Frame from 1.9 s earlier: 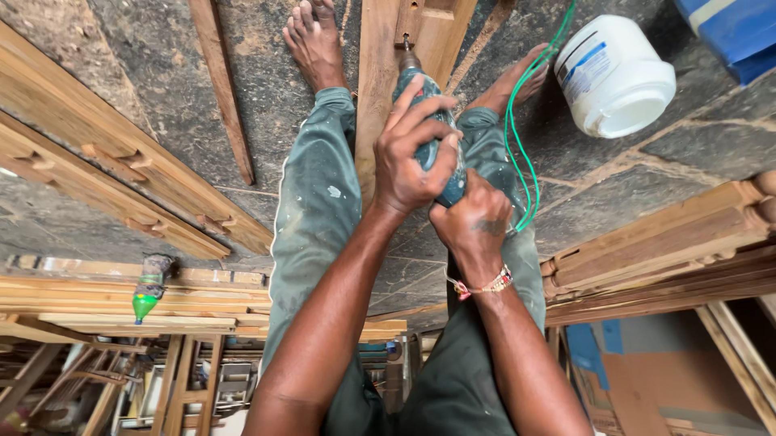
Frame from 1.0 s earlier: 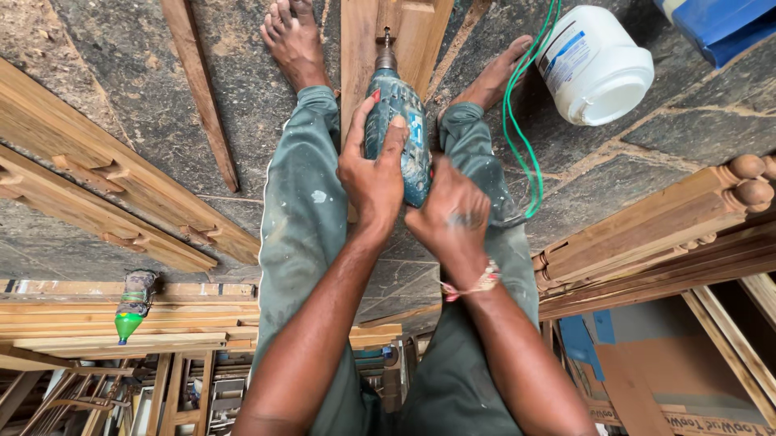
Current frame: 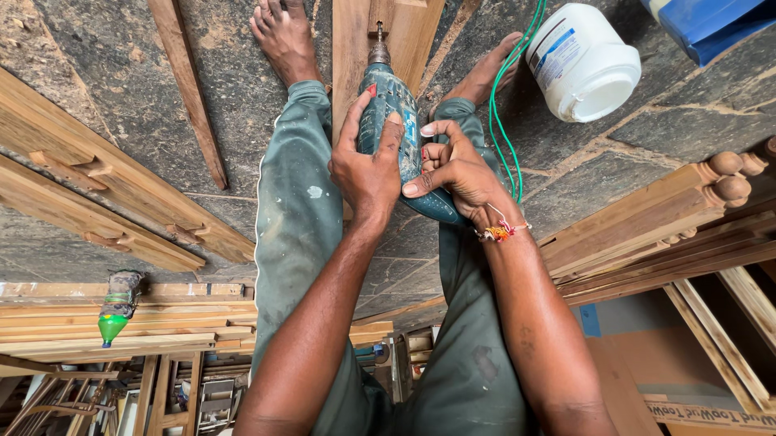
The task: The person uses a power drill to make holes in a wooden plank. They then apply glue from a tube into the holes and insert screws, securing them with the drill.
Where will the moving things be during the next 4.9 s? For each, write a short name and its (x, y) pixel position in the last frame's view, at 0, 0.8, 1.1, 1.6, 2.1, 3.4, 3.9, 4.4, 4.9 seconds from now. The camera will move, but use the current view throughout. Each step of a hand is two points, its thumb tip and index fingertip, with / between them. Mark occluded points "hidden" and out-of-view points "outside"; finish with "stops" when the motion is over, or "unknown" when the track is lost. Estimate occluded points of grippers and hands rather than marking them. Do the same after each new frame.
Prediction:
teal power drill: (392, 128) (397, 118) (397, 122) (395, 123) (394, 125) outside (503, 19) (496, 27) (496, 27)
left hand: (396, 117)/(369, 93) (406, 118)/(383, 93) (404, 113)/(384, 90) (407, 114)/(390, 88) (401, 123)/(382, 97) (427, 136)/(399, 108) (405, 125)/(385, 108) (434, 136)/(419, 114) (464, 116)/(453, 97)
right hand: (414, 190)/(422, 130) (404, 191)/(426, 179) (414, 191)/(429, 183) (403, 193)/(426, 190) (413, 201)/(425, 192) outside (495, 4)/outside unknown

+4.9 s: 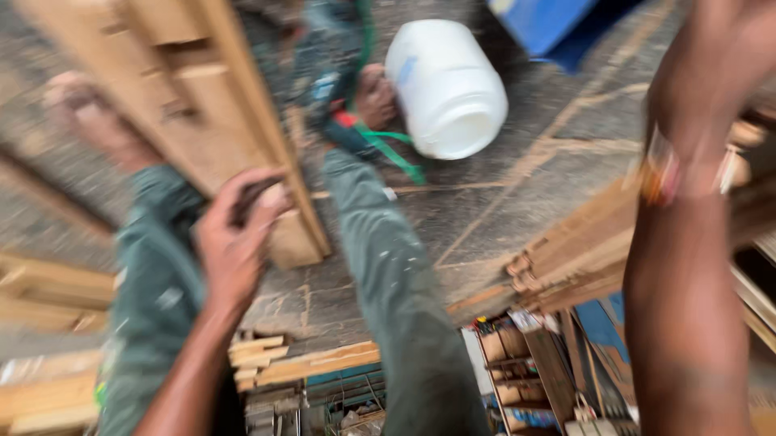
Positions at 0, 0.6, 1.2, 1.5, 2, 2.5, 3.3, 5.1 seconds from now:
clear plastic pouch of yellow paste: hidden (86, 188) (95, 181) (89, 182) (130, 172) (132, 176) (127, 179) hidden
dark metal screw: hidden hidden hidden (139, 151) (124, 213) (160, 216) stops
left hand: (274, 196)/(270, 170) (104, 183)/(117, 166) (100, 183)/(130, 170) (92, 182)/(127, 167) (143, 179)/(164, 170) (150, 183)/(166, 174) (136, 183)/(153, 168) unknown
right hand: (621, 42)/(671, 9) (175, 104)/(183, 99) (193, 95)/(211, 96) (177, 163)/(193, 167) (164, 211)/(160, 213) (193, 215)/(200, 213) (191, 222)/(222, 209) (190, 227)/(217, 203)

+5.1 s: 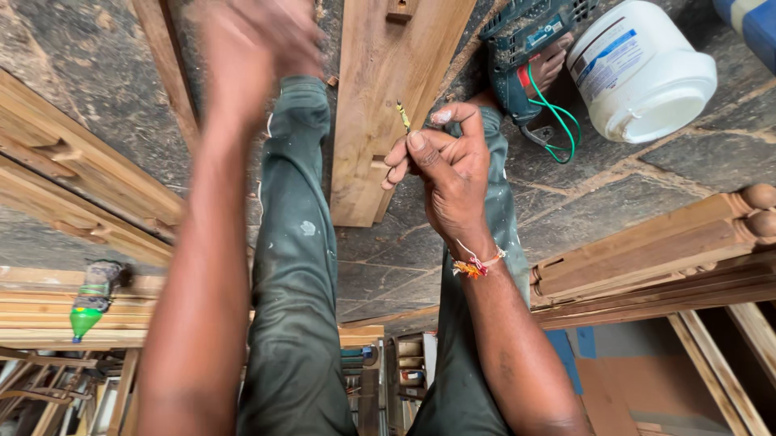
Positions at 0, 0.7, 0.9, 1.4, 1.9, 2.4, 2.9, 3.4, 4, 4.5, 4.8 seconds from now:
teal power drill: (533, 34) (533, 34) (533, 34) (533, 34) (533, 34) (533, 34) (533, 31) (546, 20) (422, 172) (424, 169) (422, 164)
dark metal screw: (404, 116) (417, 128) (424, 130) (424, 68) (400, 12) stops
right hand: (417, 135)/(436, 119) (414, 139)/(438, 126) (416, 138)/(443, 123) (421, 86)/(448, 74) (400, 20)/(425, 8) (405, 2)/outside (479, 69)/(567, 44) (494, 68)/(554, 56) (444, 252)/(509, 209) (447, 233)/(492, 184) (448, 231)/(462, 197)

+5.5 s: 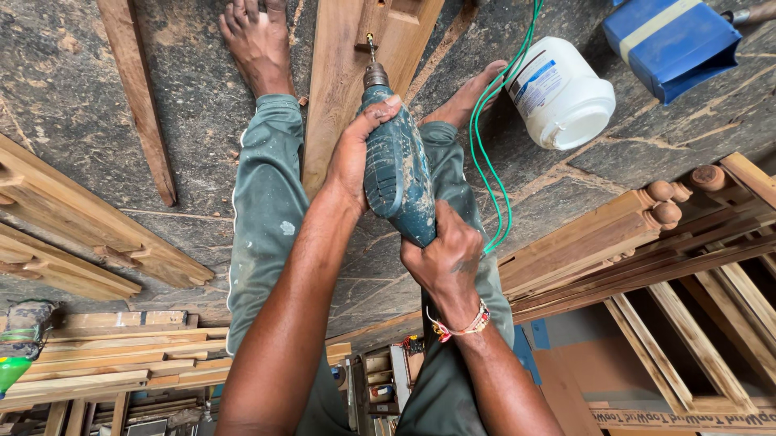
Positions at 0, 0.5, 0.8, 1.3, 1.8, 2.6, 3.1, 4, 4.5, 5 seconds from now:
teal power drill: (395, 163) (394, 158) (395, 154) (404, 150) (399, 140) (393, 137) (391, 130) (393, 123) (390, 114) (391, 144)
left hand: (391, 102)/(403, 115) (386, 93)/(400, 106) (386, 89)/(402, 102) (391, 87)/(404, 93) (414, 126)/(361, 92) (397, 121)/(357, 87) (392, 114)/(354, 81) (391, 102)/(354, 69) (386, 97)/(355, 67) (398, 128)/(358, 82)
right hand: (418, 223)/(427, 216) (421, 221)/(431, 217) (422, 219)/(435, 211) (432, 215)/(444, 204) (422, 216)/(442, 198) (411, 210)/(435, 186) (410, 202)/(433, 175) (409, 192)/(435, 163) (413, 183)/(434, 151) (396, 215)/(428, 182)

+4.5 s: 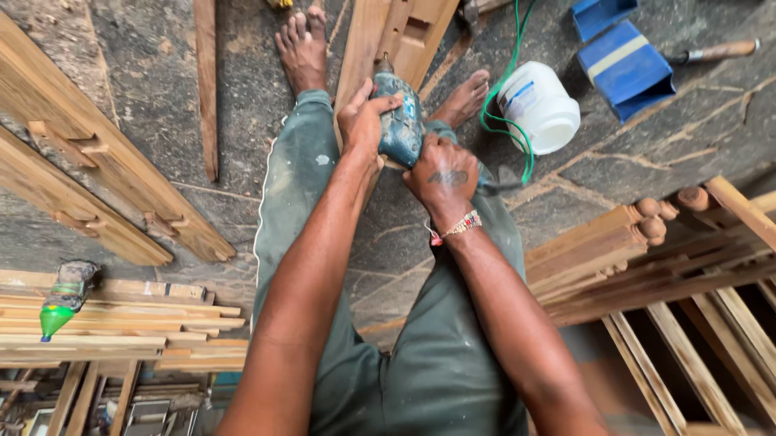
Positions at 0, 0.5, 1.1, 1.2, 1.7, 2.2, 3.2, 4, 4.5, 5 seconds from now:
teal power drill: (398, 116) (397, 138) (478, 69) (511, 13) outside outside stops
clear plastic pouch of yellow paste: (280, 4) (280, 4) (280, 4) (280, 4) (280, 4) (280, 4) (280, 4) outside outside (235, 25)
dark metal screw: hidden hidden hidden hidden hidden hidden hidden (538, 163) (486, 135) (358, 64)
blue box with tape stripe: (626, 70) (626, 70) (626, 70) (626, 70) (626, 70) (626, 70) (597, 124) (600, 117) stops
left hand: (395, 102)/(374, 78) (402, 127)/(375, 90) (433, 154)/(409, 78) (419, 130)/(400, 58) (377, 102)/(323, 57) (362, 106)/(330, 81) outside unknown
right hand: (412, 171)/(429, 147) (396, 194)/(422, 169) (462, 61)/(496, 47) (478, 11)/outside outside (678, 64)/(689, 58) (567, 131)/(572, 125) (548, 163)/(551, 160) (554, 109)/(562, 103) (373, 76)/(371, 65)

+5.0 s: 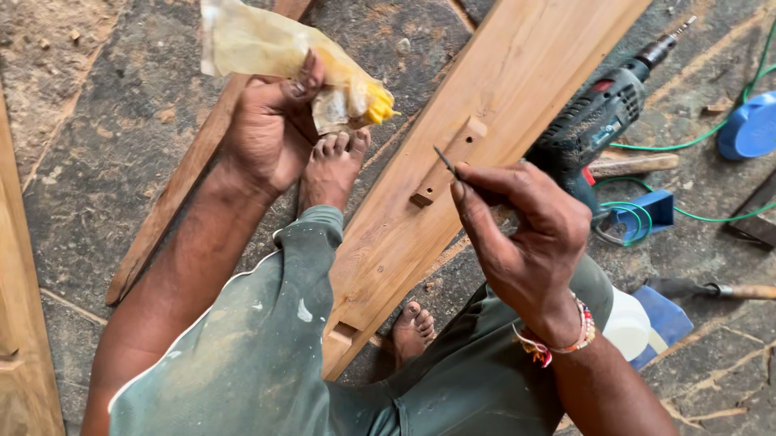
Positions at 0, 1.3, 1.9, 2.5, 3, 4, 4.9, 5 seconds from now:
clear plastic pouch of yellow paste: (297, 63) (296, 113) stops
dark metal screw: (445, 161) (451, 156) (445, 160) (445, 165) (448, 171) (465, 191) stops
left hand: (317, 67)/(335, 66) (363, 122)/(364, 123) (426, 163)/(438, 134) (430, 157)/(439, 138) (425, 158)/(441, 141) (442, 186)/(455, 178) (450, 202)/(456, 176) (449, 202)/(456, 177)
right hand: (461, 182)/(465, 165) (466, 175)/(472, 164) (454, 189)/(462, 172) (454, 190)/(456, 177) (465, 194)/(469, 180) (468, 211)/(480, 202) (486, 209)/(483, 194) (486, 211)/(483, 196)

